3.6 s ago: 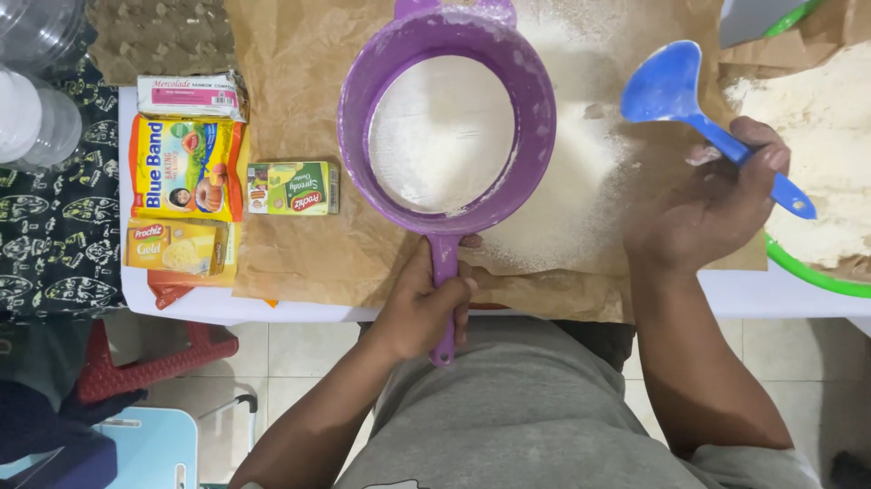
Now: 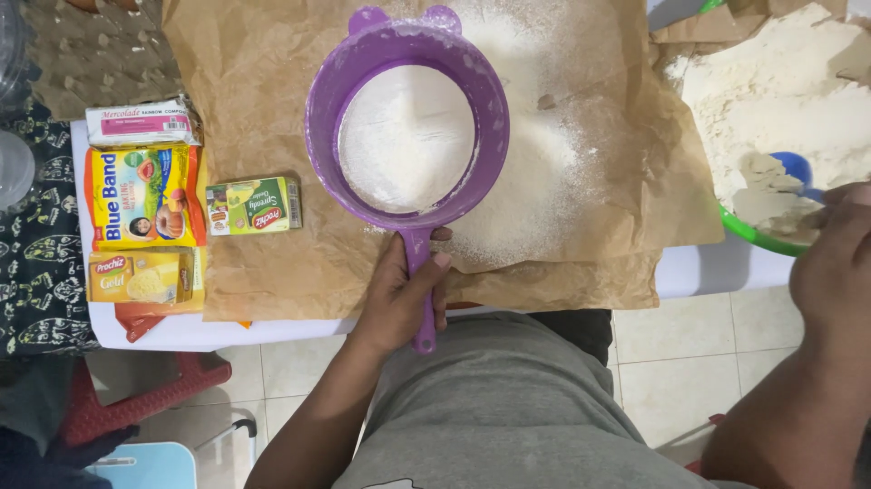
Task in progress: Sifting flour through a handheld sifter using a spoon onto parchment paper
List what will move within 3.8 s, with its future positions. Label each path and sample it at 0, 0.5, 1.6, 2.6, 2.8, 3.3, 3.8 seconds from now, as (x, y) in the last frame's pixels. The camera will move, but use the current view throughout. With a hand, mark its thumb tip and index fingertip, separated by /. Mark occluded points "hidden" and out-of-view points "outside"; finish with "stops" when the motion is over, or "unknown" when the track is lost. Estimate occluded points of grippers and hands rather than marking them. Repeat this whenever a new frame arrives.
purple handheld sifter: (408, 143) (414, 146) (420, 152) (463, 168) (468, 170) (467, 175) (456, 168)
blue plastic ladle spoon: (803, 187) (792, 185) (826, 148) (521, 139) (521, 133) (487, 145) (500, 133)
left hand: (444, 256)/(445, 238) (449, 256)/(452, 241) (451, 264)/(453, 246) (484, 287)/(471, 281) (487, 289)/(474, 283) (487, 297)/(475, 292) (476, 290)/(466, 281)
right hand: (864, 205)/(823, 207) (853, 185)/(807, 189) outside/(864, 226) (586, 145)/(563, 150) (576, 149)/(555, 145) (540, 166)/(519, 156) (533, 174)/(522, 156)

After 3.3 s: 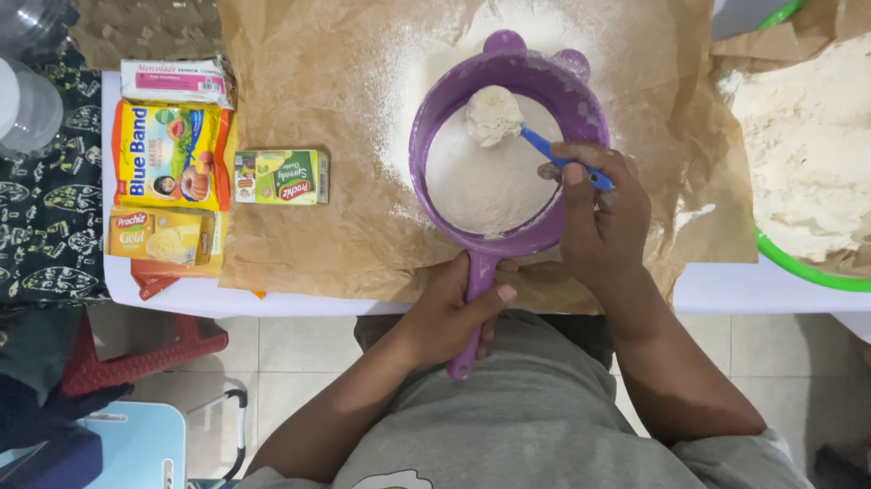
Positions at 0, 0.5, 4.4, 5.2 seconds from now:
purple handheld sifter: (504, 166) (492, 159) (487, 146) (463, 131)
blue plastic ladle spoon: (529, 137) (546, 126) (860, 152) (638, 122)
left hand: (510, 291)/(497, 285) (499, 283)/(487, 274) (500, 274)/(502, 253) (497, 272)/(493, 244)
right hand: (582, 164)/(559, 152) (575, 172)/(564, 152) outside (730, 214)/(709, 188)

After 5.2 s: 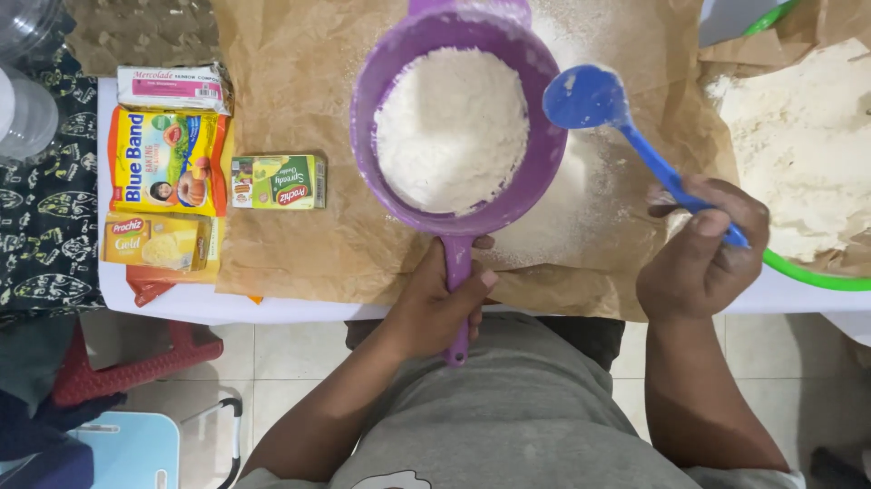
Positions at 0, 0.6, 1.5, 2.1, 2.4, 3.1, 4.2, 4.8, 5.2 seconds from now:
purple handheld sifter: (457, 139) (449, 145) (490, 164) (493, 169) (503, 170) (505, 175) (494, 150) (489, 146) (485, 140)
blue plastic ladle spoon: (626, 129) (693, 112) (500, 151) (468, 171) (544, 115) (528, 145) (509, 172) (562, 120) (565, 108)
left hand: (492, 276)/(487, 249) (492, 283)/(483, 266) (504, 292)/(493, 283) (503, 299)/(490, 290) (506, 304)/(492, 294) (507, 302)/(495, 287) (511, 277)/(502, 264) (506, 277)/(508, 250) (506, 271)/(509, 239)
right hand: (715, 217)/(696, 193) (768, 224)/(752, 185) (525, 228)/(520, 204) (514, 234)/(504, 212) (567, 186)/(560, 157) (551, 213)/(552, 199) (553, 244)/(546, 217) (566, 203)/(568, 180) (566, 193)/(566, 162)

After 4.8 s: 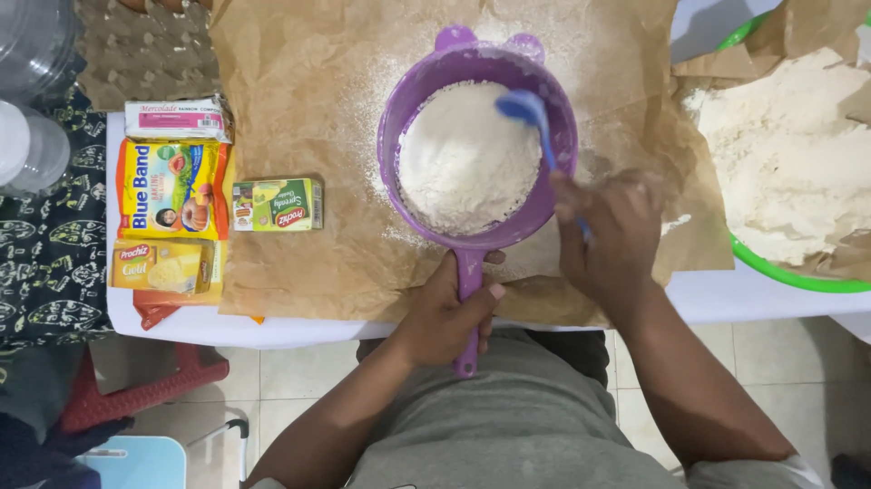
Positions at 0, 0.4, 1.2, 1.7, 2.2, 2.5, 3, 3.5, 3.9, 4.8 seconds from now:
blue plastic ladle spoon: (544, 136) (546, 125) (534, 184) (488, 203) (494, 167) (520, 146) (532, 131) (512, 117) (501, 149) (497, 163)
left hand: (498, 288)/(499, 262) (498, 282)/(500, 251) (505, 272)/(510, 245) (515, 283)/(517, 262) (507, 286)/(509, 263) (504, 286)/(507, 264) (506, 283)/(509, 255) (503, 274)/(508, 245) (501, 275)/(502, 255) (496, 287)/(501, 261)
right hand: (552, 215)/(554, 192) (551, 206)/(551, 175) (540, 245)/(538, 233) (559, 193)/(528, 208) (589, 136)/(566, 152) (621, 124)/(595, 133) (637, 115)/(602, 125) (555, 166)/(544, 151) (566, 177)/(557, 165) (577, 153)/(551, 144)

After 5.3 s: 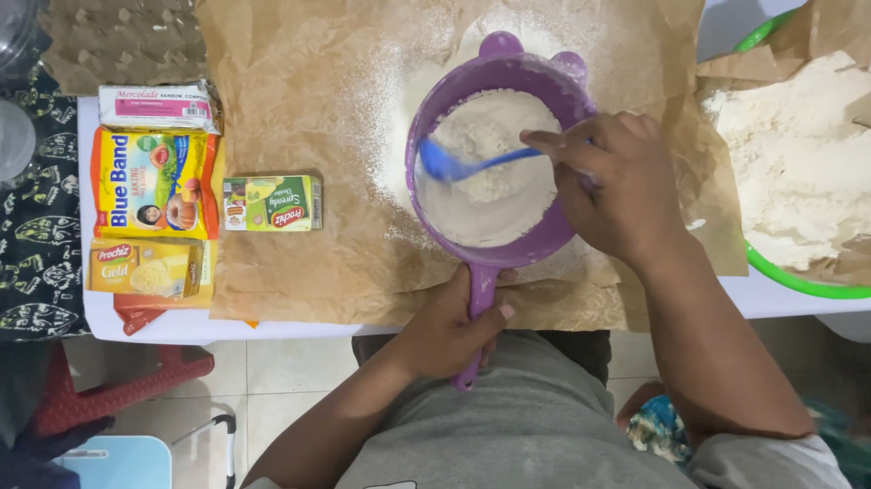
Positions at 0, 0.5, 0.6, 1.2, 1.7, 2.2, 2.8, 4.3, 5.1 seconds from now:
purple handheld sifter: (498, 174) (463, 162) (466, 160) (455, 159) (455, 161) (468, 165) (471, 164) (467, 158) (513, 188)
blue plastic ladle spoon: (479, 166) (507, 129) (471, 180) (499, 141) (519, 147) (503, 143) (469, 194) (542, 170) (528, 144)
left hand: (507, 308)/(508, 277) (490, 292)/(493, 260) (490, 293)/(494, 261) (483, 286)/(486, 256) (482, 289)/(486, 259) (488, 295)/(490, 264) (493, 294)/(495, 260) (491, 292)/(490, 269) (512, 317)/(506, 300)
right hand: (565, 148)/(526, 141) (593, 149)/(555, 135) (550, 179)/(517, 167) (578, 161)/(543, 144) (600, 156)/(581, 152) (569, 157)/(554, 147) (525, 209)/(517, 193) (567, 185)/(570, 183) (562, 162)/(550, 147)

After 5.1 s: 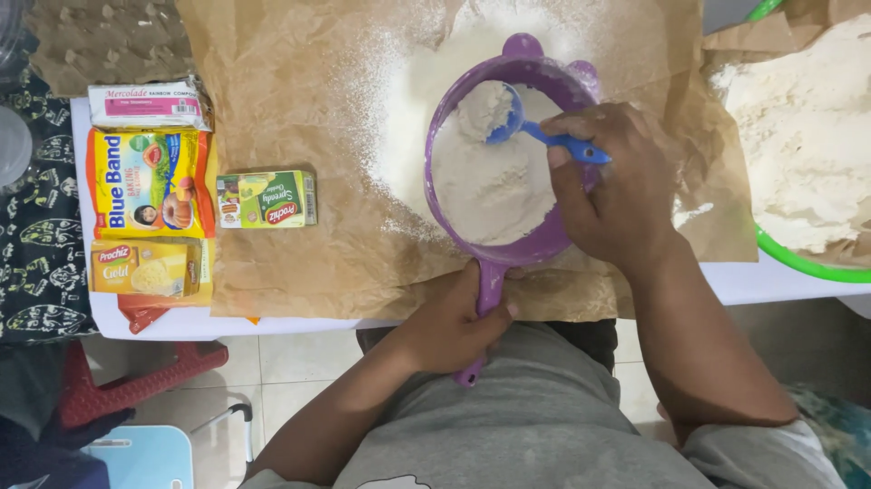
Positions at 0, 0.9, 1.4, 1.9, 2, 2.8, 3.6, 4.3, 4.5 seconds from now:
purple handheld sifter: (512, 174) (457, 148) (447, 146) (490, 164) (501, 166) (508, 172) (478, 151) (509, 167) (509, 167)
blue plastic ladle spoon: (524, 128) (538, 139) (528, 184) (561, 126) (569, 118) (486, 178) (526, 149) (561, 116) (571, 116)
left hand: (513, 307)/(507, 289) (494, 282)/(495, 255) (496, 286)/(488, 259) (510, 305)/(509, 277) (515, 311)/(511, 294) (509, 310)/(498, 303) (493, 286)/(485, 274) (514, 312)/(500, 300) (515, 309)/(504, 299)
right hand: (560, 145)/(547, 130) (571, 171)/(584, 159) (585, 174)/(591, 179) (616, 98)/(639, 108) (622, 89)/(648, 97) (512, 230)/(505, 208) (564, 216)/(555, 194) (580, 160)/(578, 144) (625, 138)/(634, 135)

